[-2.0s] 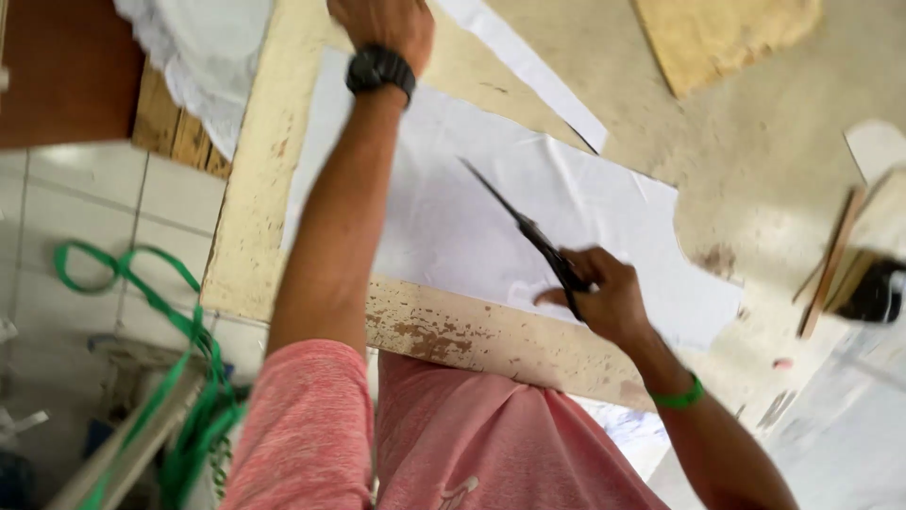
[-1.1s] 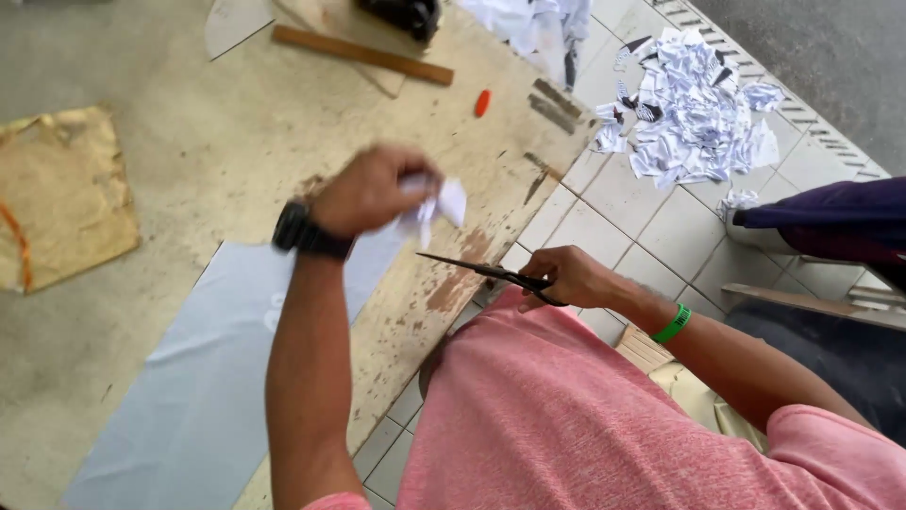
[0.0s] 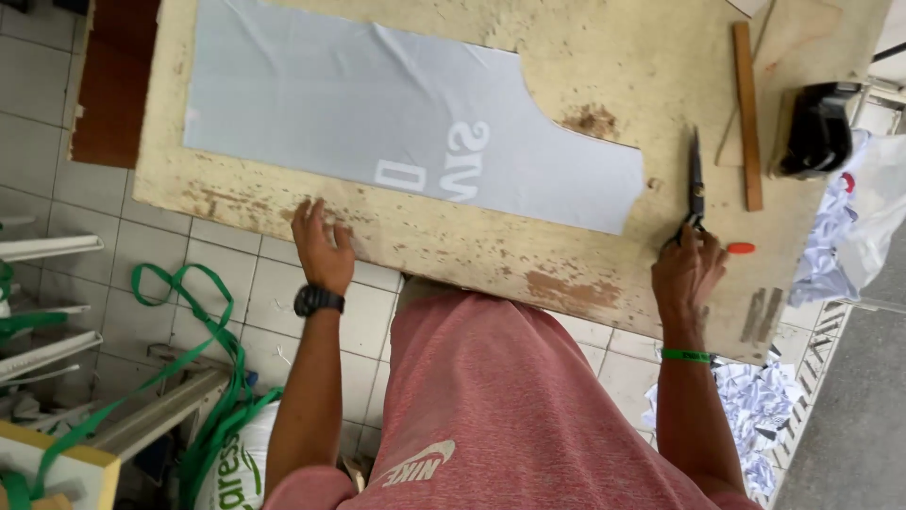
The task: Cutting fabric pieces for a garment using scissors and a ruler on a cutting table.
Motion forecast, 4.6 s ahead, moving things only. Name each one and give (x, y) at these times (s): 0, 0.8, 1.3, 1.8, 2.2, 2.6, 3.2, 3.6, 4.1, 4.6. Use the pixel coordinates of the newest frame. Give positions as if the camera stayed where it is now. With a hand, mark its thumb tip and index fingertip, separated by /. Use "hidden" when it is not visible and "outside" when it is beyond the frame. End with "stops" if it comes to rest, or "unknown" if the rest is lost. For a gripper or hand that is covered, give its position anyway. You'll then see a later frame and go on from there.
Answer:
black and white printed jersey fabric: (396, 120) (393, 115) (408, 119) (417, 129) (417, 128) (422, 88) (429, 77) (427, 79) (422, 91) (428, 110)
left hand: (340, 222)/(325, 199) (272, 88)/(249, 67) (244, 52)/(229, 24) (221, 11)/outside outside outside outside outside (264, 168)/(268, 164) (261, 162)/(235, 136)
right hand: (675, 246)/(686, 228) (486, 87)/(478, 66) (599, 149)/(604, 130) (644, 158)/(649, 155) (643, 161)/(652, 159) (656, 120)/(658, 114) (616, 120)/(619, 115) (610, 132)/(621, 126) (606, 149)/(623, 135) (600, 190)/(616, 178)

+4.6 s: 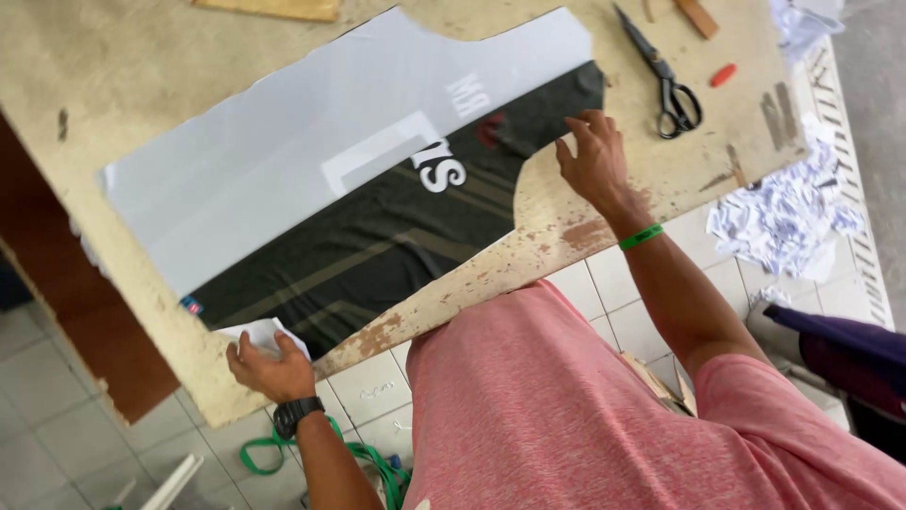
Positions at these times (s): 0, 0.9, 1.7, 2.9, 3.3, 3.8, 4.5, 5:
wooden ruler: (697, 17) (697, 17) (697, 17) (612, 152) (597, 147) (608, 157) (609, 160) (600, 169)
left hand: (277, 335)/(243, 334) (281, 380)/(201, 384) (395, 336)/(321, 334) (568, 96)/(553, 68) (560, 90)/(555, 72) (576, 114)/(574, 87) (581, 116)/(576, 88) (578, 118)/(572, 97)
right hand: (560, 141)/(567, 122) (592, 202)/(605, 174) (693, 65)/(690, 81) (668, 203)/(656, 211) (627, 226)/(636, 213) (633, 236)/(640, 216) (633, 235)/(639, 214) (729, 90)/(714, 66)

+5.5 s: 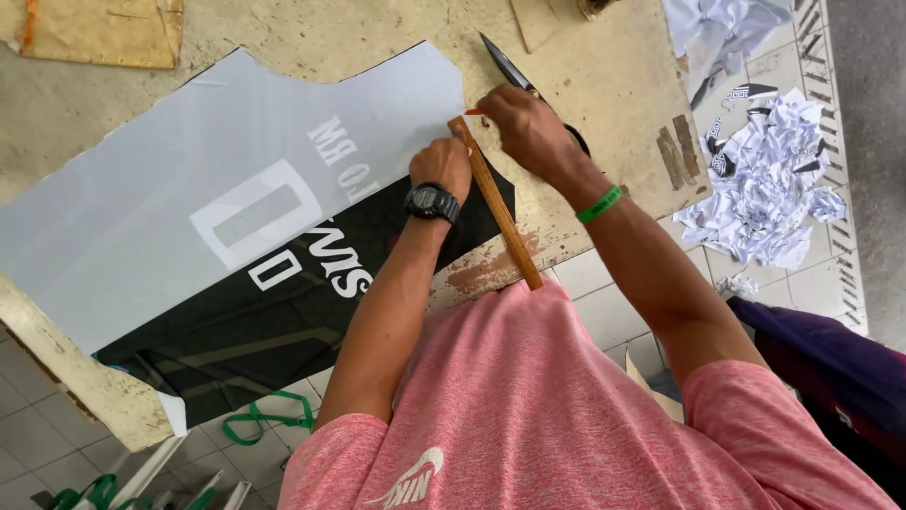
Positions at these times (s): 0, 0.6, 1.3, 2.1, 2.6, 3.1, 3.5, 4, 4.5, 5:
black-handled tailor scissors: (521, 85) (521, 85) (592, 116) (631, 116) stops
wooden ruler: (495, 203) (495, 201) (498, 209) (484, 212) (445, 226) (415, 160) (413, 40) (429, 18) (431, 16) (426, 3)
left hand: (454, 143)/(456, 146) (461, 149)/(459, 135) (466, 144)/(456, 156) (446, 141)/(431, 121) (355, 211)/(338, 203) (334, 209)/(319, 214) (330, 109)/(319, 116) (352, 84)/(339, 85) (358, 83)/(349, 84) (354, 69)/(339, 94)
right hand: (499, 103)/(482, 104) (494, 92)/(486, 90) (583, 131)/(601, 135) (546, 284)/(549, 279) outside outside outside outside outside outside

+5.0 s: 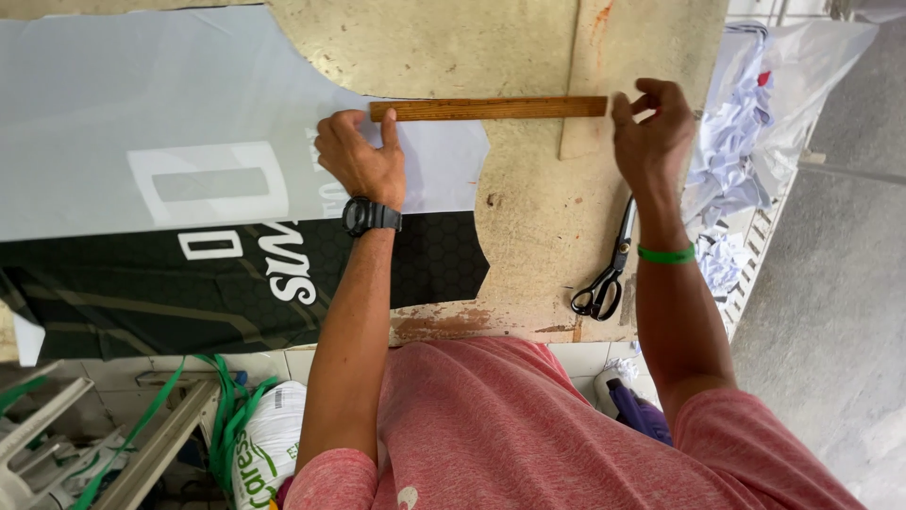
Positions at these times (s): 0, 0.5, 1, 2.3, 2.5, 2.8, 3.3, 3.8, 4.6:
wooden ruler: (490, 108) (475, 120) (459, 122) (481, 119) (420, 162) (398, 148) (393, 137) (391, 135) (381, 136)
orange tailor's chalk: hidden (410, 100) (385, 103) hidden hidden hidden (534, 233) (523, 217) (385, 112)
left hand: (388, 107)/(362, 121) (386, 115)/(361, 129) (388, 112)/(364, 126) (352, 101)/(344, 109) (311, 105)/(298, 95) (310, 89)/(271, 61) (434, 165)/(358, 106) (432, 164)/(357, 105) (427, 158)/(353, 107)
right hand: (618, 95)/(640, 82) (402, 111)/(402, 97) (371, 89)/(373, 78) (600, 111)/(608, 128) (520, 207)/(526, 216) (487, 212)/(503, 224) (509, 234)/(516, 216) (515, 228)/(519, 206) (390, 115)/(385, 109)

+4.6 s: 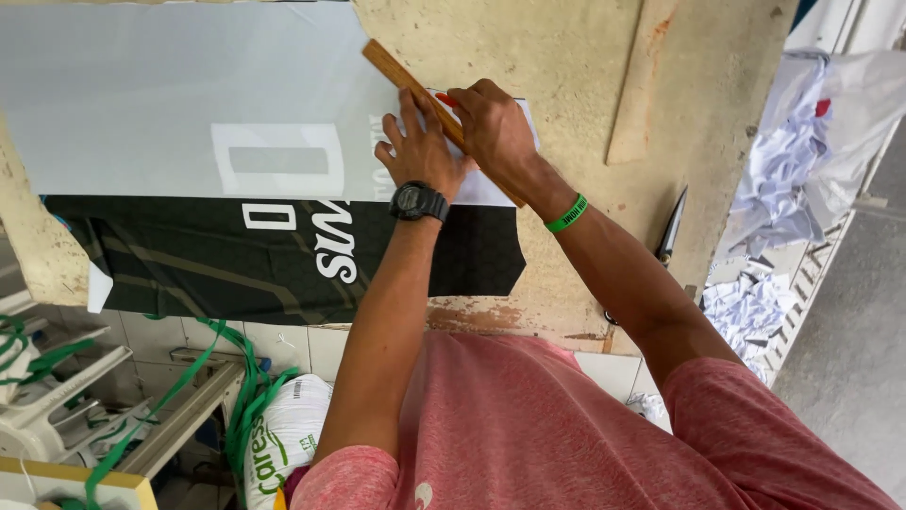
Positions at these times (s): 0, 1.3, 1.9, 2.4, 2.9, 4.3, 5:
black-handled tailor scissors: (662, 255) (662, 255) (662, 255) (662, 255) (663, 270) (596, 258) (592, 251)
wooden ruler: (442, 120) (450, 143) (554, 72) (613, 91) stops
orange tailor's chalk: (447, 101) hidden hidden (681, 66) (665, 145) stops
left hand: (480, 150)/(418, 95) (483, 154)/(437, 90) (423, 280)/(413, 260) (459, 270)/(453, 247) (499, 223)/(495, 197) (499, 208)/(501, 205) (493, 193)/(494, 192)
right hand: (454, 101)/(449, 95) (517, 198)/(537, 189) (593, 130)/(585, 128) (655, 75)/(693, 30) (642, 285)/(650, 277) (598, 309)/(616, 272) (606, 296)/(609, 275)

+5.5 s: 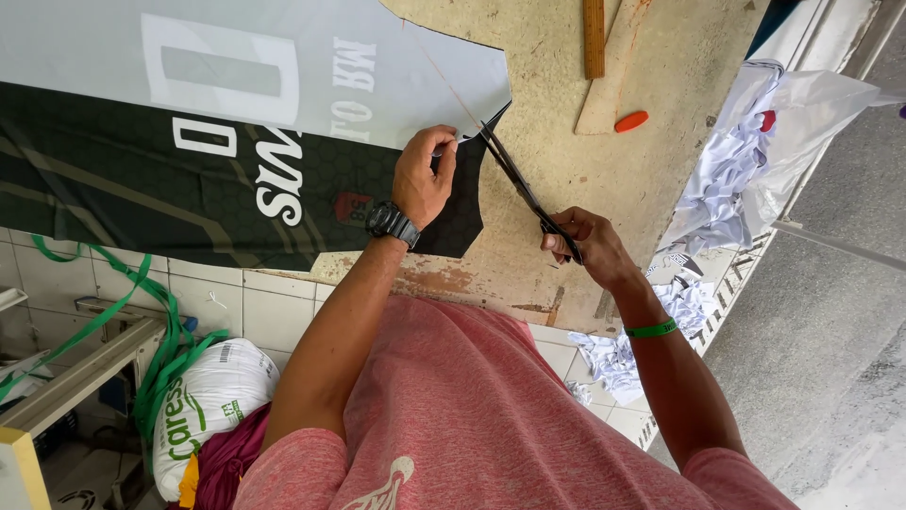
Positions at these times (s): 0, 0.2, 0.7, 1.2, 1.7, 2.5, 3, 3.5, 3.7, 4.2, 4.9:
black-handled tailor scissors: (529, 198) (530, 197) (523, 188) (515, 177) (512, 176) (519, 179) (500, 157) (496, 151) (485, 136) (485, 141) (471, 120)
left hand: (452, 142)/(453, 140) (461, 146)/(459, 142) (470, 160)/(464, 147) (468, 161)/(466, 142) stops
right hand: (542, 238)/(546, 226) (542, 237)/(546, 223) (534, 236)/(542, 219) (525, 228)/(538, 205) (523, 227)/(536, 205) (533, 230)/(548, 212) (511, 208)/(526, 190) (509, 202)/(525, 187) (495, 189)/(513, 174) (497, 192)/(516, 178) (478, 168)/(502, 155)

